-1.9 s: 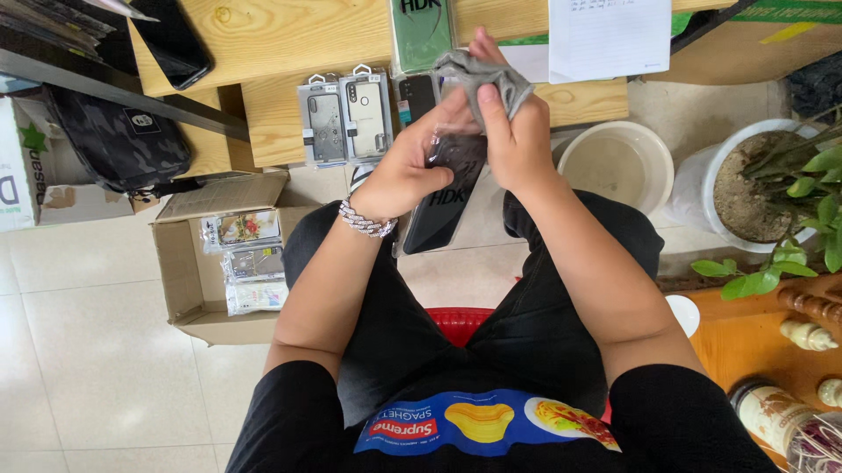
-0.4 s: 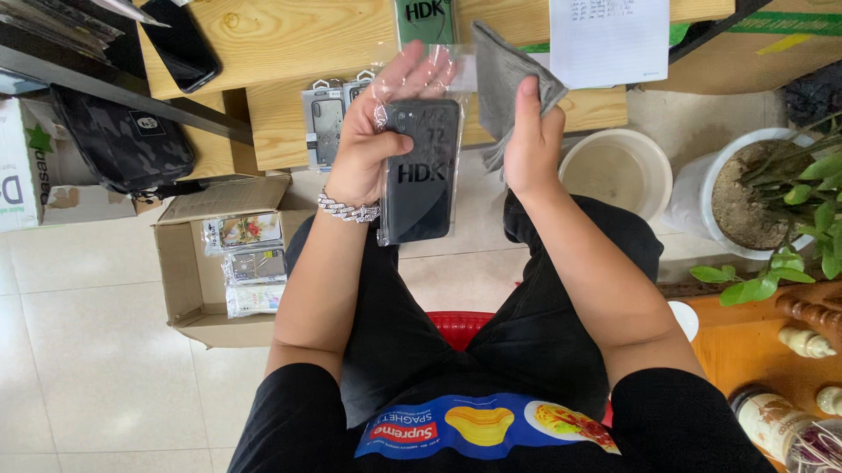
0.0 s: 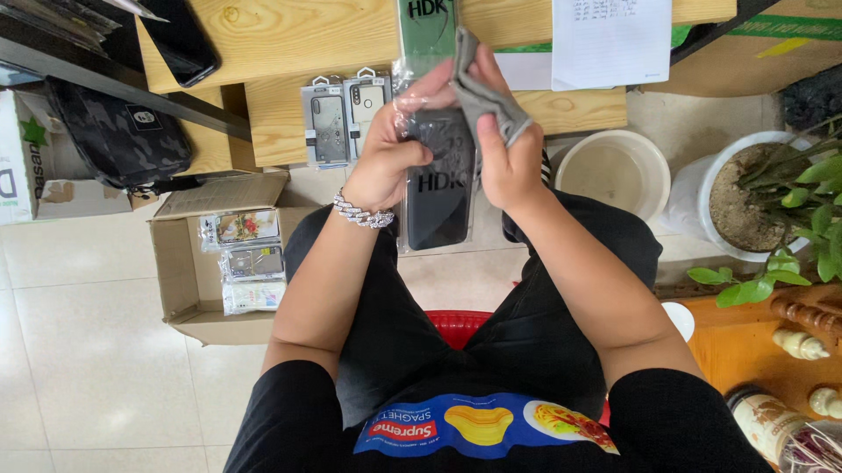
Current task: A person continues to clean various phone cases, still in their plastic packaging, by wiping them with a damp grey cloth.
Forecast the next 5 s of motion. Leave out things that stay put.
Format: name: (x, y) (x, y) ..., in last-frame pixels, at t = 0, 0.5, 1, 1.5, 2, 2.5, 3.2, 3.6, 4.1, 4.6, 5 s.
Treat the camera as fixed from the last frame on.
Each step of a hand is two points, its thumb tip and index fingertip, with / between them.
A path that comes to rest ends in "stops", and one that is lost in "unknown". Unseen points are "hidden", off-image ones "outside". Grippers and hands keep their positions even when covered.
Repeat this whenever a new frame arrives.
grey cleaning cloth: (487, 95) (515, 112) (502, 100) (414, 158) (483, 86) (533, 75) (486, 87) (530, 72) (423, 149) (478, 92) (534, 52)
black HDK phone case in clear plastic sleeve: (438, 171) (448, 142) (446, 114) (403, 76) (465, 148) (438, 96) (441, 100) (468, 116) (413, 74) (461, 140) (495, 153)
left hand: (435, 166)/(456, 83) (447, 126)/(435, 68) (452, 111)/(462, 82) (372, 77)/(413, 66) (459, 127)/(487, 102) (425, 106)/(426, 62) (422, 105)/(434, 72) (443, 118)/(441, 79) (378, 81)/(405, 74) (449, 120)/(480, 94) (503, 169)/(507, 105)
right hand: (485, 120)/(476, 74) (524, 79)/(529, 95) (557, 65)/(502, 54) (391, 210)/(380, 160) (467, 120)/(474, 59) (556, 76)/(550, 89) (475, 120)/(482, 59) (549, 69)/(548, 61) (396, 194)/(389, 143) (464, 121)/(469, 60) (535, 70)/(523, 27)

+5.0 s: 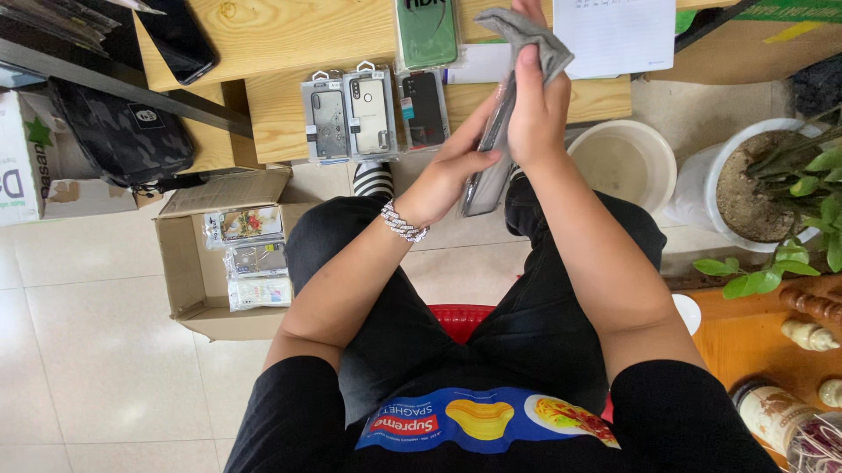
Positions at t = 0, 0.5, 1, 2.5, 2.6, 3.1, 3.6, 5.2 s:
grey cleaning cloth: (529, 39) (470, 116) (457, 85) (467, 119) (476, 110) (495, 78) (479, 97) (508, 76)
black HDK phone case in clear plastic sleeve: (492, 145) (410, 75) (431, 109) hidden hidden (455, 147) (442, 168) (427, 78)
left hand: (500, 160)/(504, 95) (395, 77)/(375, 24) (427, 104)/(440, 51) (470, 160)/(476, 132) (455, 163)/(455, 168) (457, 144)/(455, 63) (436, 154)/(436, 57) (431, 106)/(434, 89)
right hand: (530, 58)/(518, 13) (455, 148)/(451, 88) (447, 127)/(443, 68) (445, 147)/(426, 116) (463, 129)/(444, 100) (491, 120)/(479, 57) (483, 122)/(457, 80) (570, 38)/(531, 35)

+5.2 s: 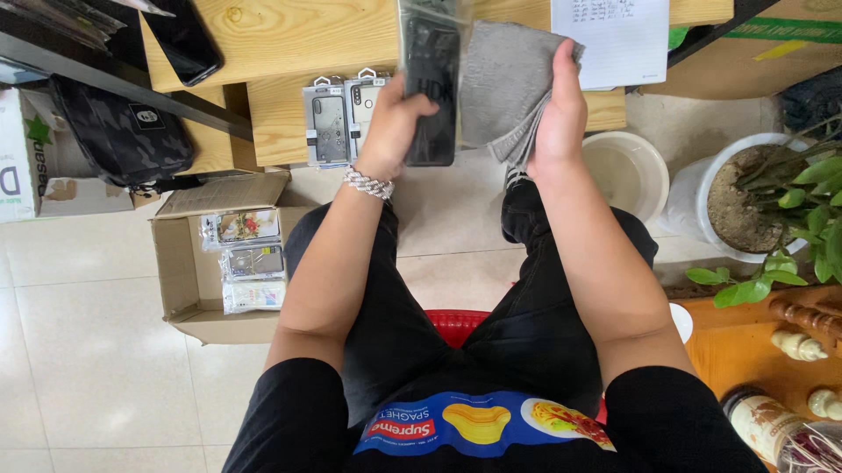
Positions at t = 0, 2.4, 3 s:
grey cleaning cloth: (508, 87) hidden (544, 72)
black HDK phone case in clear plastic sleeve: (430, 87) (435, 13) (435, 13)
black phone case in clear retail box with teal label: hidden (522, 88) (477, 126)
left hand: (432, 114)/(435, 98) (501, 171)/(505, 122) (436, 116)/(476, 88)

